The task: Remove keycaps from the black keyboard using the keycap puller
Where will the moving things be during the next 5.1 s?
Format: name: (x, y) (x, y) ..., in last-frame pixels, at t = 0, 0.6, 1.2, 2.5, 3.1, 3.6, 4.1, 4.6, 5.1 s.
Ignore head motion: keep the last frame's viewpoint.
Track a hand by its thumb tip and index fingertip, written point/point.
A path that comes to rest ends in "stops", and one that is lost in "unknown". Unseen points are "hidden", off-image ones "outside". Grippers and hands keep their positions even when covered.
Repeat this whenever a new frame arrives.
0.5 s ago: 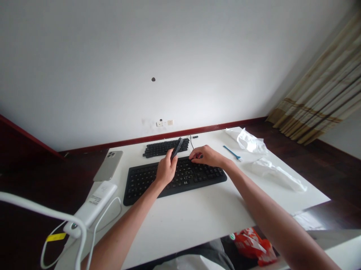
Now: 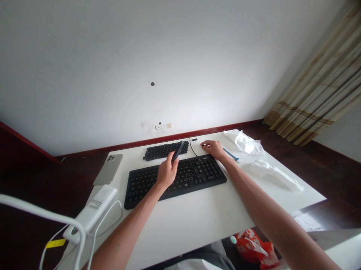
black keycap puller: (178, 151) (178, 152) (178, 152) (179, 152) (179, 153) (187, 154) (212, 138) (210, 138) (213, 135)
small black keycap: (205, 146) (203, 146) (196, 142) stops
left hand: (177, 159)/(176, 153) (178, 159)/(177, 154) (178, 159)/(177, 154) (179, 160)/(178, 155) (179, 159)/(178, 155) (185, 165)/(184, 158) (187, 169)/(189, 168) stops
right hand: (204, 147)/(202, 145) (203, 147)/(201, 146) (204, 146)/(200, 143) (202, 145)/(196, 144) (201, 146)/(195, 143) (185, 159)/(180, 154) (210, 133)/(211, 138) (207, 134)/(209, 138) (212, 132)/(211, 135)

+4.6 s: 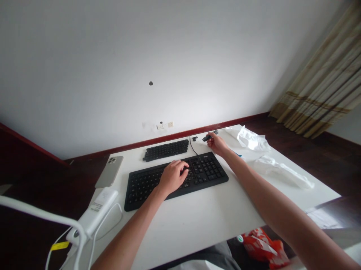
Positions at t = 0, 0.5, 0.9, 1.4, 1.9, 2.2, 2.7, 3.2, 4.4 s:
black keycap puller: (210, 136) (213, 132) (209, 136) (207, 143) (206, 144) (206, 144) (205, 145) (199, 150) (205, 144)
left hand: (187, 169)/(189, 168) (187, 169)/(189, 168) (205, 183)/(202, 165) (207, 190)/(207, 168) stops
right hand: (207, 132)/(209, 136) (211, 129)/(211, 133) (205, 133)/(205, 133) (200, 137)/(203, 140) (198, 138)/(201, 141) (198, 138)/(202, 141) (198, 139)/(201, 142) (189, 147)/(190, 152) (198, 138)/(200, 142)

